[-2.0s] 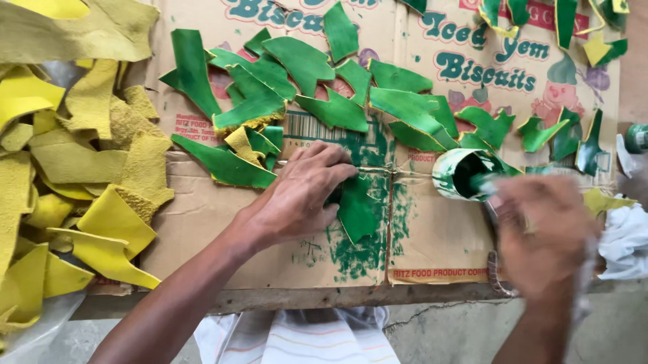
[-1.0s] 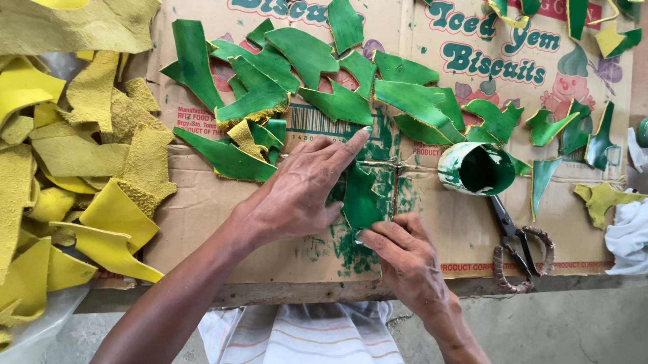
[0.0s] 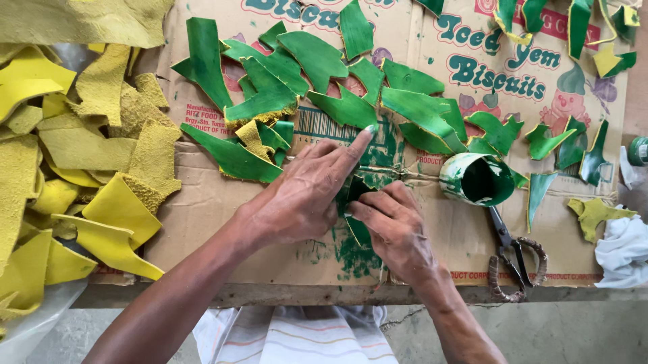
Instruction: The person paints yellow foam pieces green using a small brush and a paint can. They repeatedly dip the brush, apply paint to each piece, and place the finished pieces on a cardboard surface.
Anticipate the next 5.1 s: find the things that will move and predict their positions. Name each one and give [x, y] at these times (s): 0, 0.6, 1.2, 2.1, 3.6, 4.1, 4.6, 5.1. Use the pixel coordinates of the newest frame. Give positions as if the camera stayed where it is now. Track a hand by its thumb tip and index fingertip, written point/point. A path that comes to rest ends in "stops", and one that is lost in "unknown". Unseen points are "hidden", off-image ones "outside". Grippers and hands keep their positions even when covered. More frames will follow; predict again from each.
small paint-soaked dabber: [347, 212] [348, 225] [353, 243] [360, 213] [372, 241] [371, 272] [389, 246] [393, 250]
left hand: [330, 202]/[364, 126] [324, 197]/[364, 137] [334, 211]/[360, 132] [329, 211]/[357, 132] [332, 205]/[359, 160] [331, 207]/[355, 159] [340, 202]/[343, 145] [348, 241]/[361, 169]
right hand: [367, 217]/[350, 204] [367, 232]/[351, 218] [376, 256]/[359, 239] [382, 226]/[364, 210] [385, 249]/[376, 235] [392, 273]/[376, 261] [397, 252]/[396, 239] [396, 258]/[399, 247]

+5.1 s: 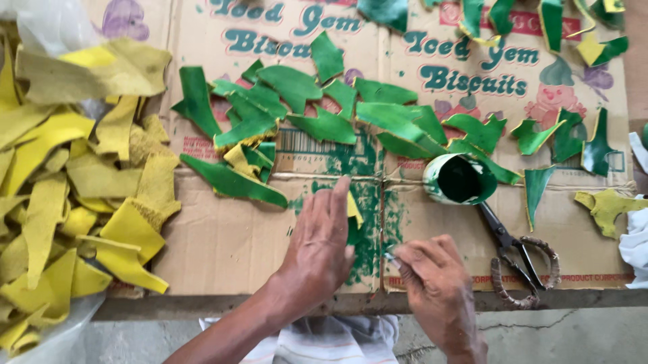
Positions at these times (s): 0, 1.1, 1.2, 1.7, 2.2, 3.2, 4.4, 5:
small paint-soaked dabber: [389, 254] [511, 245] [512, 240] [525, 239] [488, 245] [402, 255] [415, 225] [346, 193]
broad green foam piece with yellow-backed tip: [355, 214] [545, 82] [543, 76] [549, 55] [536, 36] stops
long tapered green foam piece: [233, 183] [233, 183] [233, 183] [233, 183] [233, 183] [275, 190] [349, 215] [347, 236]
left hand: [346, 249]/[343, 178] [539, 104]/[583, 21] [542, 82]/[580, 4] [558, 37]/outside [535, 165]/[587, 137] [265, 199]/[264, 180] [354, 266]/[372, 235] [333, 301]/[347, 255]
right hand: [394, 262]/[394, 250] [507, 249]/[532, 242] [508, 247]/[534, 238] [522, 248]/[548, 239] [489, 251]/[509, 242] [404, 259]/[414, 247] [418, 234]/[428, 223] [354, 197]/[350, 186]

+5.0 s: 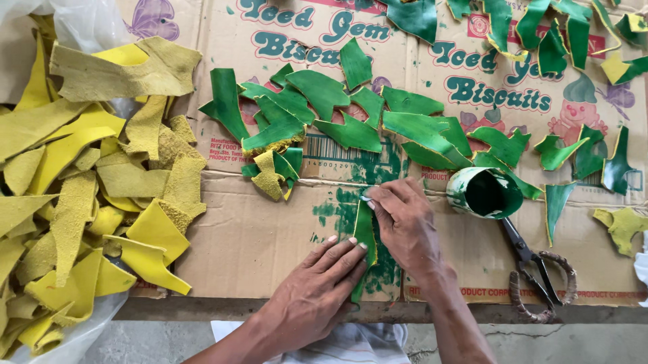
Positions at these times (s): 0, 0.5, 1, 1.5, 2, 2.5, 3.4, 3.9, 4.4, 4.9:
small paint-soaked dabber: [366, 198] [382, 226] [368, 192] [391, 186] [361, 184] [360, 217] [373, 273] [376, 215] [377, 212] [376, 260]
long tapered green foam piece: [364, 241] [363, 239] [366, 237] [364, 223] [364, 226] [365, 235] [370, 227] [376, 234] [371, 230] [370, 225]
left hand: [349, 304]/[365, 259] [356, 306]/[360, 266] [353, 303]/[368, 271] [363, 296]/[365, 265] [364, 295]/[368, 263] [357, 282]/[359, 238] [350, 198]/[371, 183] [348, 198]/[371, 185] [342, 194]/[376, 173] [346, 191]/[365, 181]
right hand: [372, 202]/[369, 192] [388, 235]/[383, 223] [373, 196]/[370, 184] [395, 196]/[396, 185] [367, 188]/[363, 176] [373, 225]/[363, 212] [387, 279]/[376, 265] [387, 218]/[379, 209] [385, 214]/[379, 204] [394, 265]/[376, 255]

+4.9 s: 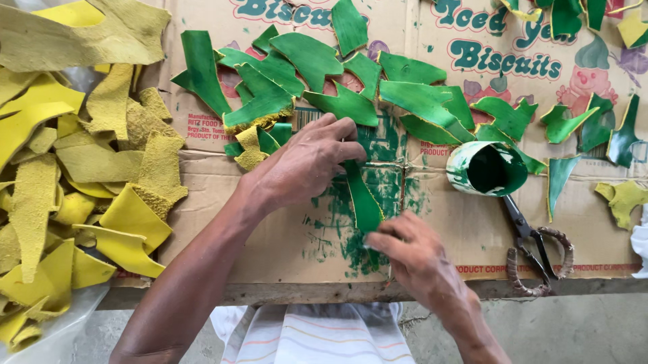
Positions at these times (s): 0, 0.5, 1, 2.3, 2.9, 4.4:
small paint-soaked dabber: [369, 244] [399, 214] [356, 164] [356, 177] [366, 204] [410, 301]
long tapered green foam piece: [366, 210] [371, 213] [366, 213] [370, 225] [374, 235] [382, 225]
left hand: [338, 171]/[359, 161] [328, 168]/[365, 147] [332, 166]/[356, 144] [355, 242]/[342, 185] [332, 203]/[363, 171] [346, 180]/[361, 170]
right hand: [387, 248]/[369, 239] [406, 221]/[402, 212] [365, 165]/[356, 155] [367, 180]/[359, 170] [378, 210]/[365, 197] [436, 311]/[421, 297]

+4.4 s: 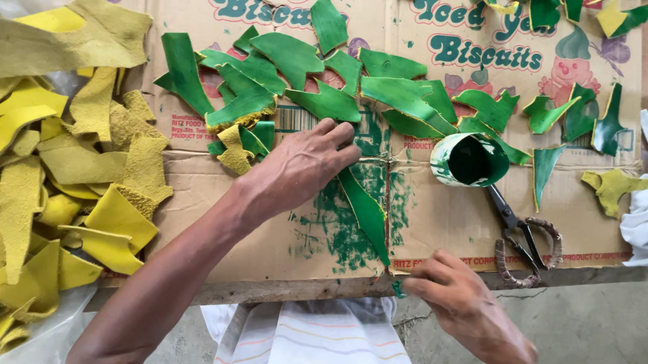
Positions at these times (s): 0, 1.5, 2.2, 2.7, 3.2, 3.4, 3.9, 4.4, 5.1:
small paint-soaked dabber: [399, 288] [377, 233] [588, 212] [595, 210] [572, 224] [534, 229] [440, 235] [430, 229] [352, 170]
long tapered green foam piece: [367, 212] [451, 98] [583, 85] [640, 74] [604, 51] stops
notched green foam piece with a spur: [326, 103] hidden hidden hidden hidden hidden [341, 115] [346, 154] [337, 191]
left hand: [329, 170]/[343, 159] [464, 110]/[453, 78] [592, 96]/[584, 71] outside [630, 123]/outside [474, 82]/[490, 55] [305, 127]/[332, 86] [304, 149]/[345, 128] [324, 248]/[339, 205]
right hand: [425, 296]/[408, 283] [380, 241]/[388, 233] [579, 224]/[617, 218] [586, 221]/[620, 213] [568, 238]/[596, 225] [530, 241]/[556, 231] [445, 244]/[459, 234] [435, 239]/[446, 228] [358, 176]/[354, 162]

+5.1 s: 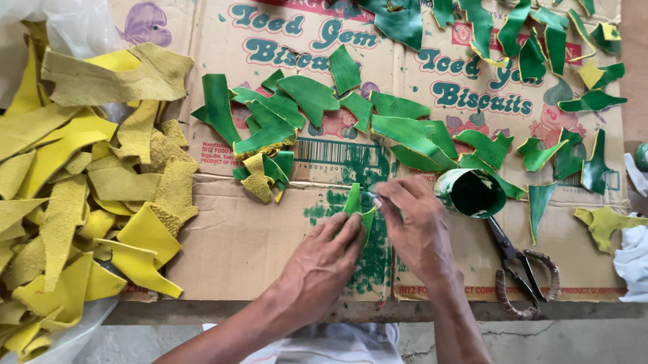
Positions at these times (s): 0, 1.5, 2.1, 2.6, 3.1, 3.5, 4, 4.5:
small paint-soaked dabber: [374, 195] [353, 240] [356, 245] [365, 198] [353, 261] [349, 196] [388, 219] [384, 206]
left hand: [345, 265]/[360, 226] [342, 169]/[364, 171] [350, 166]/[361, 164] [352, 168]/[365, 156] [349, 169]/[362, 157] stops
right hand: [378, 200]/[376, 188] [365, 247]/[355, 231] [366, 249]/[357, 235] [371, 203]/[368, 191] [366, 264]/[355, 251] [357, 201]/[350, 189] [388, 229]/[383, 216] [389, 216]/[386, 204]

